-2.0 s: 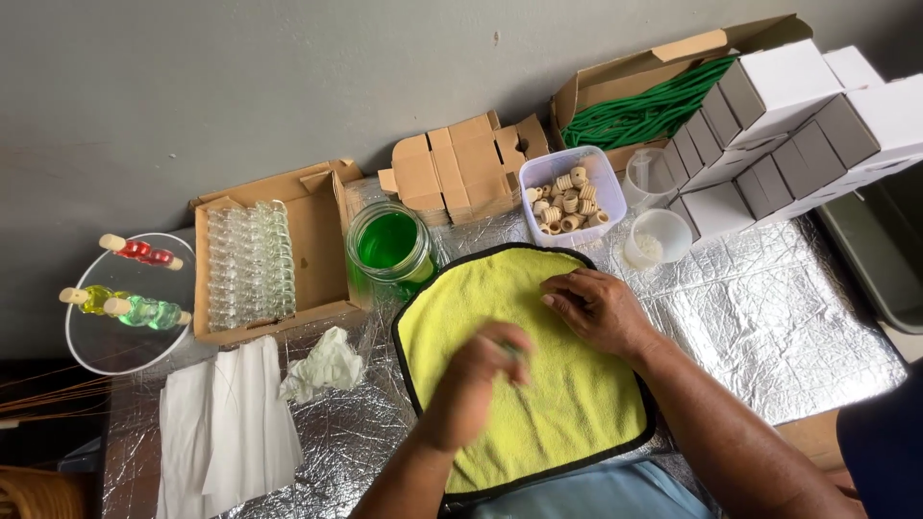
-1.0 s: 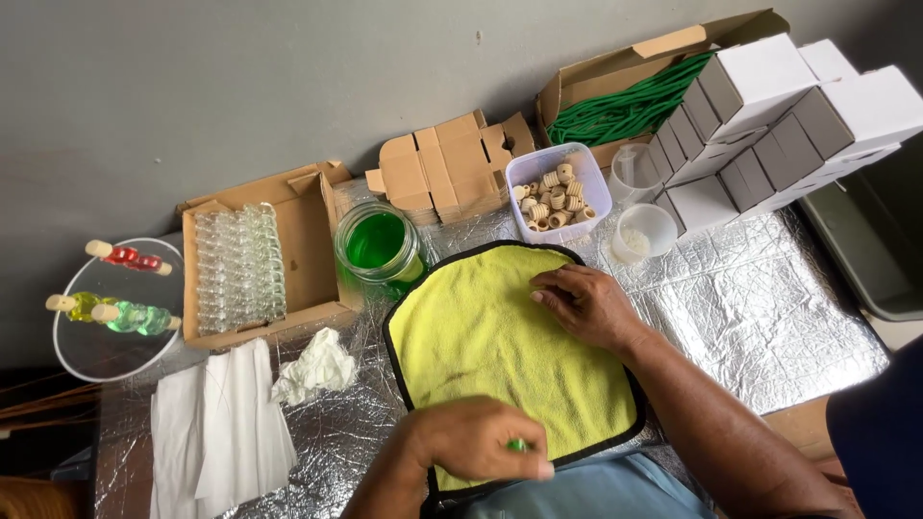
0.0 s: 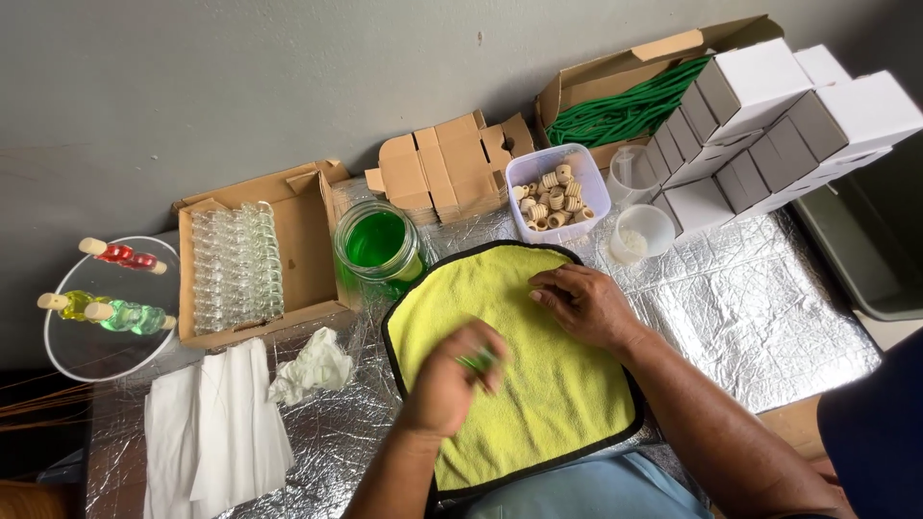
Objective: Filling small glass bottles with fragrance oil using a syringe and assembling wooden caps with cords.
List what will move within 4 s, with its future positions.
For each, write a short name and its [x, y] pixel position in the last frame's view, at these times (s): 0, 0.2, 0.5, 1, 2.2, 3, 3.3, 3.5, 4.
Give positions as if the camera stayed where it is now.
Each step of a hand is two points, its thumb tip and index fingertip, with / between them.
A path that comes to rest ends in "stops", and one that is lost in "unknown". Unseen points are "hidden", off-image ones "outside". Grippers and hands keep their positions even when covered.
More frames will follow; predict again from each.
small glass bottle of green oil: [477, 360] [530, 441] [410, 317] [396, 309] [403, 317] [444, 332] [489, 363] [458, 351] [465, 353]
left hand: [481, 337]/[503, 355] [557, 470]/[558, 470] [373, 302]/[410, 288] [357, 300]/[397, 288] [365, 306]/[405, 289] [434, 308]/[461, 315] [521, 362]/[518, 377] [483, 347]/[490, 364] [458, 341]/[478, 354]

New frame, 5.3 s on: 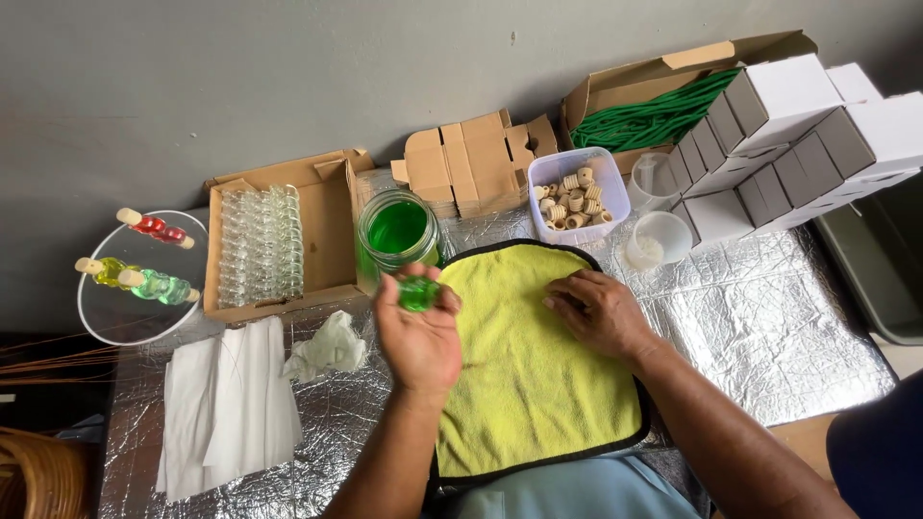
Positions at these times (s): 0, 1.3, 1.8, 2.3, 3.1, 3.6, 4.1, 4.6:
small glass bottle of green oil: [417, 293] hidden [475, 309] [429, 279] [535, 374] [503, 278] [496, 261] [496, 262]
left hand: [381, 278]/[412, 267] [534, 351]/[537, 381] [465, 283]/[494, 291] [394, 262]/[431, 255] [561, 375]/[565, 388] [524, 288]/[515, 266] [512, 264]/[507, 245] [511, 268]/[508, 246]
right hand: [549, 300]/[547, 292] [548, 297]/[546, 290] [547, 298]/[548, 290] [548, 296]/[549, 291] [576, 280]/[571, 275] [602, 141]/[599, 136] [593, 128]/[586, 124] [586, 137]/[597, 127]

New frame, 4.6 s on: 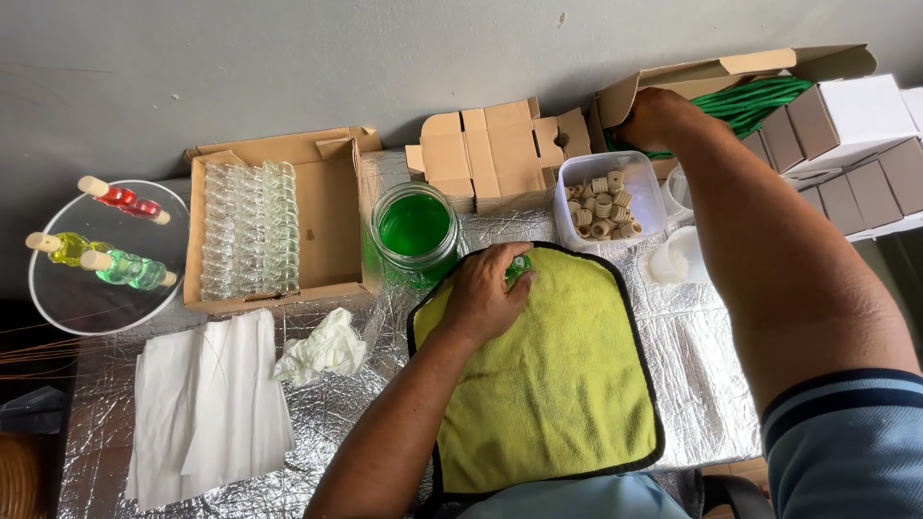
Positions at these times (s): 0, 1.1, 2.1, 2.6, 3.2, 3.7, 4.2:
green cord: hidden [688, 126] [572, 343] [584, 331] [573, 322] [573, 327] [595, 352]
ribbed wooden cap: hidden hidden hidden hidden [624, 230] [541, 252] [586, 323]
left hand: [532, 275]/[529, 250] [537, 282]/[527, 244] [594, 195]/[587, 201] [591, 195]/[585, 197] [619, 255]/[621, 222] [522, 250]/[554, 243] [581, 325]/[601, 325]
right hand: [617, 136]/[628, 125] [725, 89]/[724, 83] [564, 421]/[552, 416] [565, 409]/[558, 402] [581, 380]/[564, 371] [601, 341]/[590, 335] [584, 313]/[586, 346]

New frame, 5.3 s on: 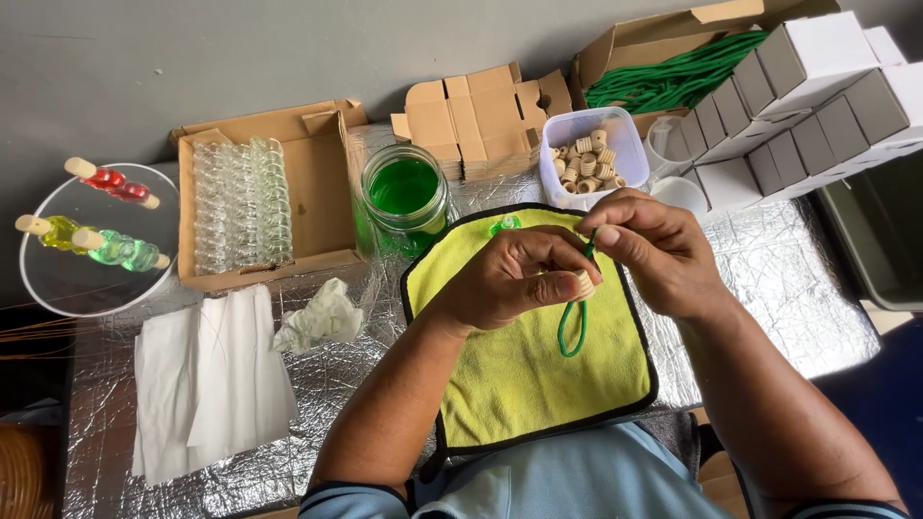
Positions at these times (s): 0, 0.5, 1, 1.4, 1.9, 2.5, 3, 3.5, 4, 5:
green cord: [570, 346] [574, 346] [585, 340] [580, 329] [564, 328] [566, 328] [568, 326] [569, 324] [571, 329] [565, 337]
ribbed wooden cap: [583, 285] [590, 289] [590, 283] [583, 246] [550, 215] [570, 228] [566, 229] [559, 239] [562, 241] [570, 233]
left hand: [582, 287]/[599, 277] [592, 290]/[606, 279] [588, 283]/[603, 272] [575, 246]/[595, 226] [536, 227]/[547, 199] [557, 242]/[566, 210] [556, 253]/[564, 212] [549, 255]/[558, 220] [556, 258]/[562, 223] [567, 257]/[566, 220]
right hand: [598, 233]/[583, 230] [615, 211]/[605, 221] [631, 216]/[576, 208] [630, 211]/[610, 204] [576, 245]/[581, 233] [574, 241]/[582, 240] [574, 242]/[586, 223] [575, 247]/[583, 229] [578, 244]/[579, 240] [583, 245]/[585, 229]

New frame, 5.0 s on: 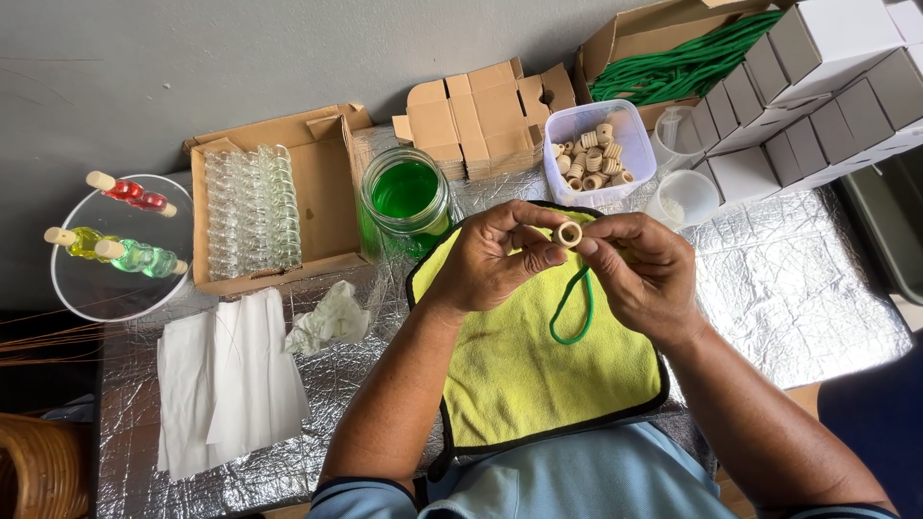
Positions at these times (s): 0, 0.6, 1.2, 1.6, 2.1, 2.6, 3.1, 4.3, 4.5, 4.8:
green cord: [565, 339] [564, 341] [561, 340] [564, 293] [515, 335] [515, 333] [523, 316] [559, 295] [564, 280] [578, 264]
ribbed wooden cap: [568, 234] [571, 231] [571, 225] [534, 199] [532, 201] [549, 211] [561, 223] [569, 233] [572, 234] [578, 232]
left hand: [565, 258]/[565, 220] [565, 247]/[564, 224] [547, 215]/[555, 227] [504, 193]/[516, 203] [501, 195]/[516, 201] [522, 198]/[526, 208] [510, 191]/[516, 200] [524, 192]/[536, 209] [498, 176]/[512, 195] [464, 164]/[477, 180]
right hand: [583, 245]/[585, 229] [582, 238]/[572, 213] [564, 255]/[565, 198] [551, 286]/[540, 247] [592, 327]/[581, 301] [542, 223]/[537, 189] [564, 231]/[558, 205] [556, 248]/[560, 217] [559, 247]/[563, 220] [566, 247]/[567, 219]

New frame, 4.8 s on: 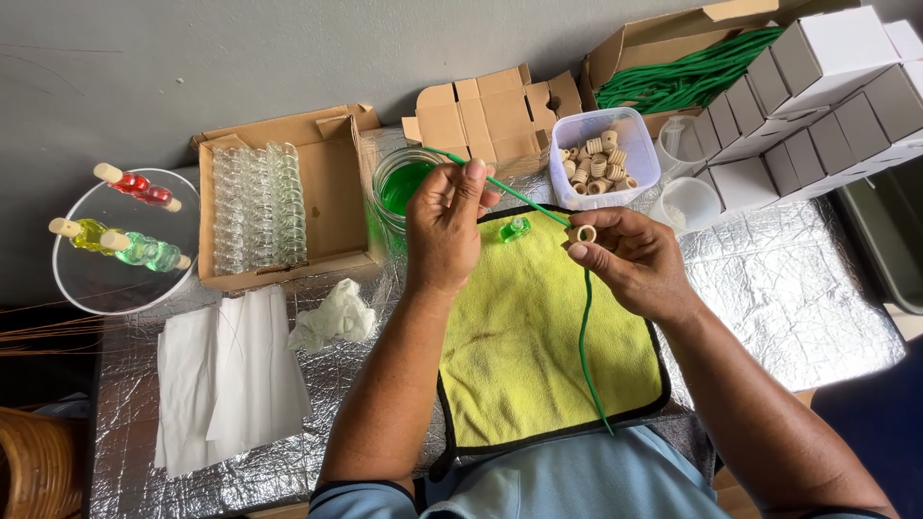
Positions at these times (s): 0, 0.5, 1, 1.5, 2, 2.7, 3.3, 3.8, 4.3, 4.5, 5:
green cord: [586, 267] [562, 222] [549, 221] [541, 236] [541, 224] [520, 220] [576, 243] [562, 270] [576, 272] [602, 219] [583, 208]
ribbed wooden cap: [584, 235] [588, 236] [611, 214] [572, 223] [512, 186] [472, 176] hidden hidden hidden hidden hidden
left hand: [476, 165]/[488, 181] [430, 152]/[444, 165] [393, 167]/[391, 138] [565, 251]/[576, 198] [524, 206]/[510, 175] [488, 189]/[468, 165] [600, 286]/[592, 222] [578, 285]/[523, 219] [581, 234]/[606, 227] [581, 232]/[592, 238] [560, 217]/[585, 228]
right hand: [572, 249]/[574, 222] [576, 251]/[579, 224] [601, 227]/[590, 194] [575, 243]/[566, 179] [510, 288]/[494, 225] [537, 293]/[517, 292] [597, 274]/[581, 259] [607, 262]/[587, 255] [598, 236]/[567, 217] [601, 227]/[590, 211] [590, 210]/[587, 191]

